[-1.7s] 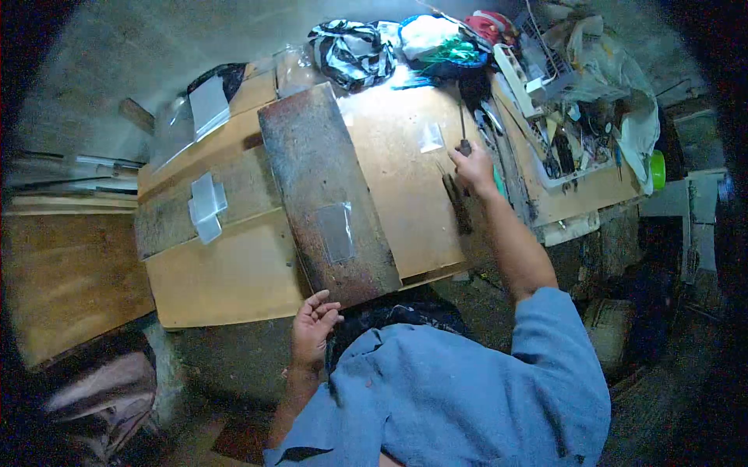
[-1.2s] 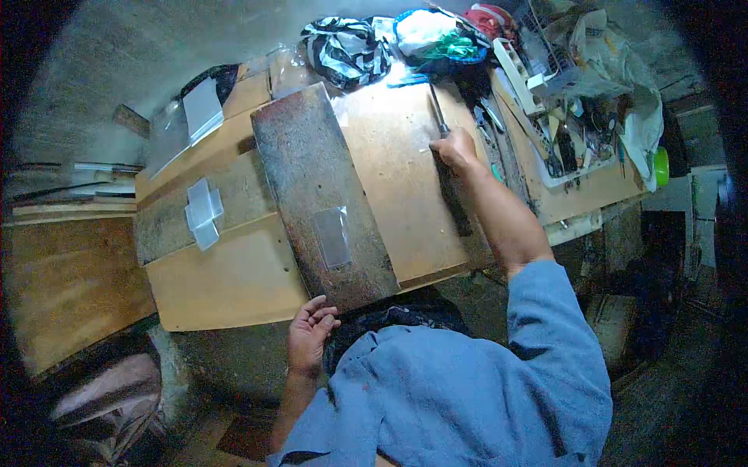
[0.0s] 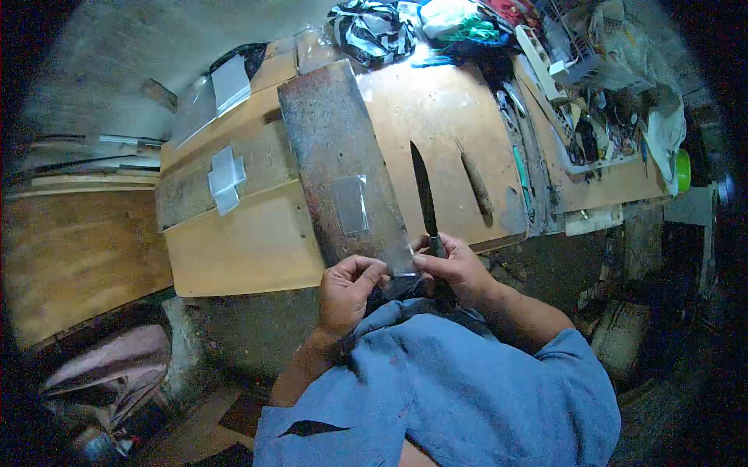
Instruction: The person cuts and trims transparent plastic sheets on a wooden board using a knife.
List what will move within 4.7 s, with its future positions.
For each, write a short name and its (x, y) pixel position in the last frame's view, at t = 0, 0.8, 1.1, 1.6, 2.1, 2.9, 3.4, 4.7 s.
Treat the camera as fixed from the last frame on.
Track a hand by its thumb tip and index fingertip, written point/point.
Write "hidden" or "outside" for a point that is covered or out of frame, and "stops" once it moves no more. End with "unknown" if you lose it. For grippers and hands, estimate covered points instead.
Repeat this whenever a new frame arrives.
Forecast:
long dark knife: (427, 208) (423, 199) (414, 201) (433, 202) (432, 203) (442, 202) (443, 214) (448, 219)
clear plastic sheet: (400, 263) (388, 264) (396, 275) (389, 275) (388, 277) (389, 274) (379, 277) (370, 291)
left hand: (380, 265)/(383, 265) (363, 267)/(367, 259) (377, 278)/(382, 275) (366, 271)/(370, 269) (366, 267)/(369, 271) (358, 261)/(365, 268) (341, 276)/(351, 274) (346, 304)/(332, 280)
right hand: (417, 261)/(414, 249) (412, 273)/(404, 244) (412, 278)/(400, 238) (407, 270)/(407, 250) (410, 266)/(413, 262) (416, 262)/(417, 258) (414, 275)/(417, 270) (414, 280)/(416, 256)

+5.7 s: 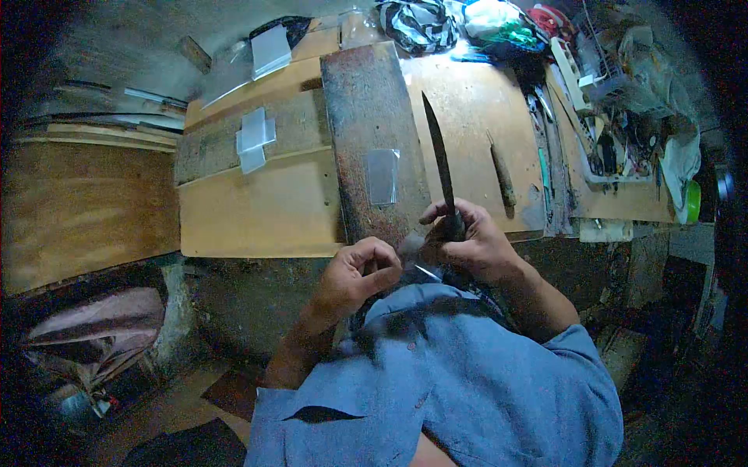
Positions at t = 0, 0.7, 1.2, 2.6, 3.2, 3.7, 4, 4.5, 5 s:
long dark knife: (444, 173) (446, 175) (442, 255) (446, 182) (444, 216) (471, 173) (476, 172) (475, 174) (447, 183)
clear plastic sheet: (415, 255) (409, 253) (371, 225) (393, 260) (405, 249) (405, 245) (403, 245) (399, 247) (406, 248)
left hand: (399, 271)/(396, 267) (394, 246)/(398, 255) (351, 227)/(361, 238) (404, 289)/(405, 290) (380, 242)/(381, 240) (371, 238)/(377, 238) (366, 238)/(374, 239) (356, 242)/(363, 240) (392, 248)/(395, 250)
right hand: (439, 255)/(424, 221) (448, 242)/(442, 217) (483, 281)/(480, 258) (481, 215)/(484, 205) (425, 256)/(429, 233) (433, 231)/(446, 209) (432, 229)/(446, 210) (431, 231)/(444, 210) (432, 249)/(432, 218)

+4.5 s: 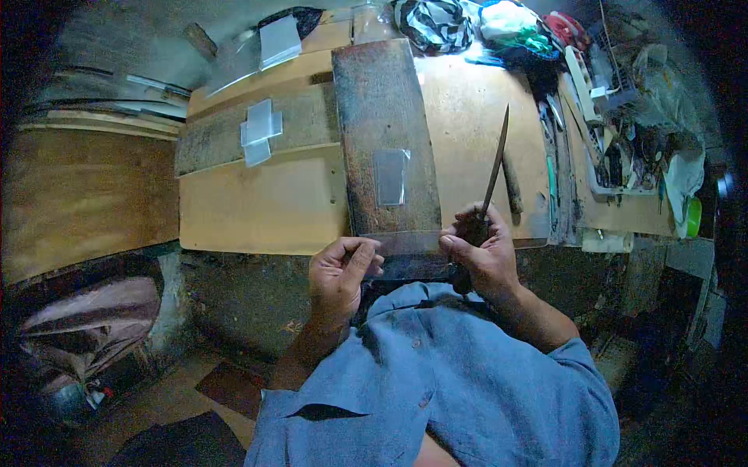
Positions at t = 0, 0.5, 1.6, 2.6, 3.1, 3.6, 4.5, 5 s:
long dark knife: (492, 184) (463, 191) (440, 265) (432, 241) (412, 191) (432, 176) (529, 122) (520, 81)
clear plastic sheet: (411, 253) (418, 255) (371, 226) (411, 255) (419, 272) (389, 206) (395, 175) (395, 175)
left hand: (368, 246)/(375, 245) (404, 254)/(406, 256) (361, 226)/(366, 231) (403, 273)/(406, 275) (417, 289)/(417, 284) (362, 202)/(348, 181) (358, 245)/(353, 229) (364, 249)/(359, 234)
right hand: (445, 239)/(458, 218) (444, 257)/(446, 225) (476, 291)/(478, 265) (470, 261)/(468, 239) (430, 265)/(419, 234) (414, 225)/(419, 211) (511, 140)/(517, 144) (504, 100)/(522, 98)

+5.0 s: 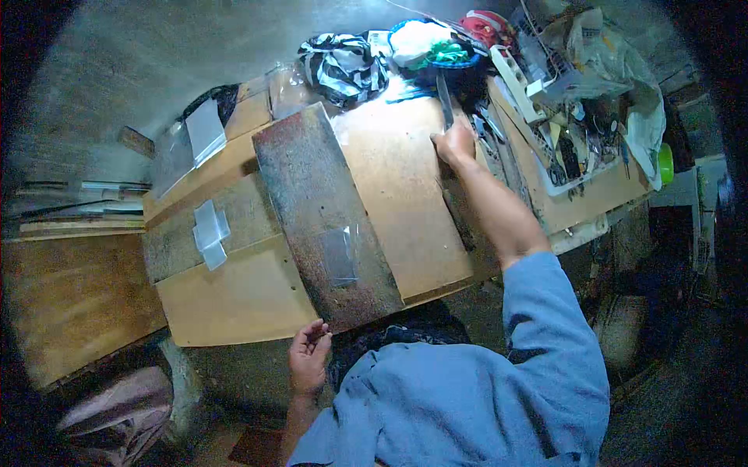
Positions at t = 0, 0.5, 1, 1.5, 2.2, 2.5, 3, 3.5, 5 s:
long dark knife: (446, 107) (434, 106) (414, 111) (420, 112) (424, 102) (423, 99) (424, 100) (421, 112) (439, 240)
left hand: (327, 336)/(320, 321) (333, 333)/(326, 318) (333, 337)/(327, 323) (336, 339)/(330, 325) (340, 341)/(332, 325) (340, 342)/(334, 326) (345, 338)/(338, 323) (347, 330)/(341, 315) (368, 303)/(370, 305)
right hand: (434, 135)/(453, 124) (439, 136)/(446, 130) (432, 134)/(435, 121) (437, 136)/(441, 118) (443, 126)/(441, 115) (440, 123)/(440, 114) (437, 126)/(441, 114) (427, 141)/(426, 141) (429, 284)/(429, 283)

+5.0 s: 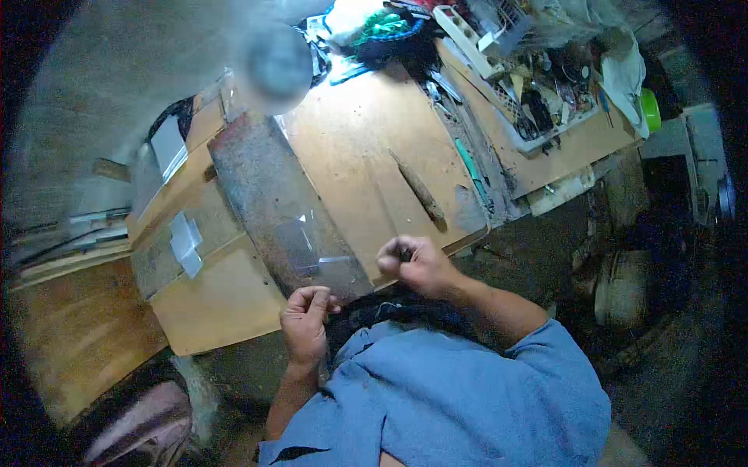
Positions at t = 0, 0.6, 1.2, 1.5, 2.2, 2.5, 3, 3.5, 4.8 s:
long dark knife: (387, 215) (450, 123) (425, 95) (355, 67) (335, 64) (351, 89) (339, 195) (347, 283) (345, 285)
clear plastic offcut: (339, 276) (426, 151) hidden hidden hidden hidden hidden hidden hidden
small clear plastic piece: hidden hidden hidden hidden hidden hidden (332, 247) (342, 329) (345, 331)
left hand: (322, 289)/(325, 291) (310, 295)/(314, 296) (296, 302)/(299, 299) (285, 312)/(289, 309) (267, 326)/(272, 323) (271, 327)/(276, 324) (301, 313)/(300, 297) (330, 327)/(333, 307) (341, 348)/(344, 345)
right hand: (381, 263)/(383, 262) (441, 153)/(450, 156) (430, 125)/(445, 110) (356, 96)/(373, 90) (335, 93)/(350, 91) (342, 110)/(353, 115) (344, 243)/(337, 242) (373, 337)/(361, 330) (353, 352)/(338, 322)

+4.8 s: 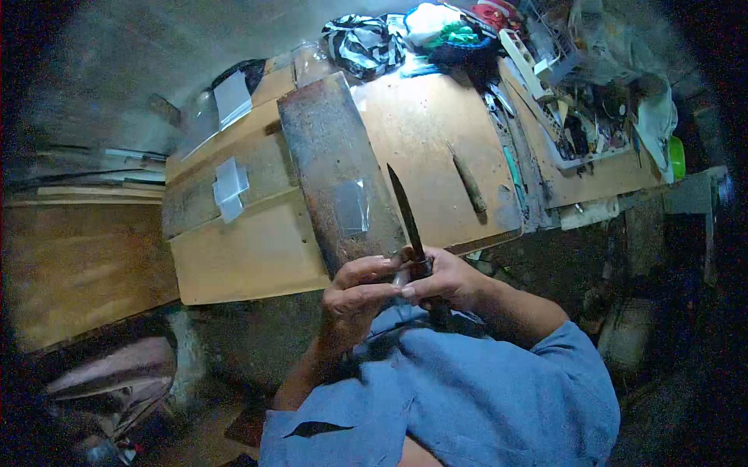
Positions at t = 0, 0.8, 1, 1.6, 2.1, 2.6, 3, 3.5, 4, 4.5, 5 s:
long dark knife: (411, 228) (481, 102) (439, 84) (360, 72) (349, 65) (417, 85) (444, 95) (427, 173) (419, 192) (408, 206) (426, 198)
larger clear plastic sheet: hidden hidden hidden (359, 90) (353, 96) (402, 110) (428, 135) (399, 224) (395, 250) (377, 247) (382, 253)
left hand: (390, 294)/(396, 289) (343, 275)/(342, 269) (324, 269)/(323, 260) (309, 278)/(307, 268) (302, 277)/(300, 269) (312, 277)/(310, 269) (333, 278)/(331, 267) (363, 253)/(366, 232) (376, 246)/(380, 238) (350, 234)/(357, 227) (342, 248)/(351, 240)
right hand: (406, 293)/(393, 267) (478, 135)/(490, 125) (444, 115)/(454, 107) (358, 95)/(375, 83) (361, 86)/(364, 85) (414, 109)/(419, 110) (427, 119)/(436, 115) (416, 232)/(413, 214) (416, 261)/(412, 237) (413, 267)/(408, 254) (418, 250)/(414, 246)

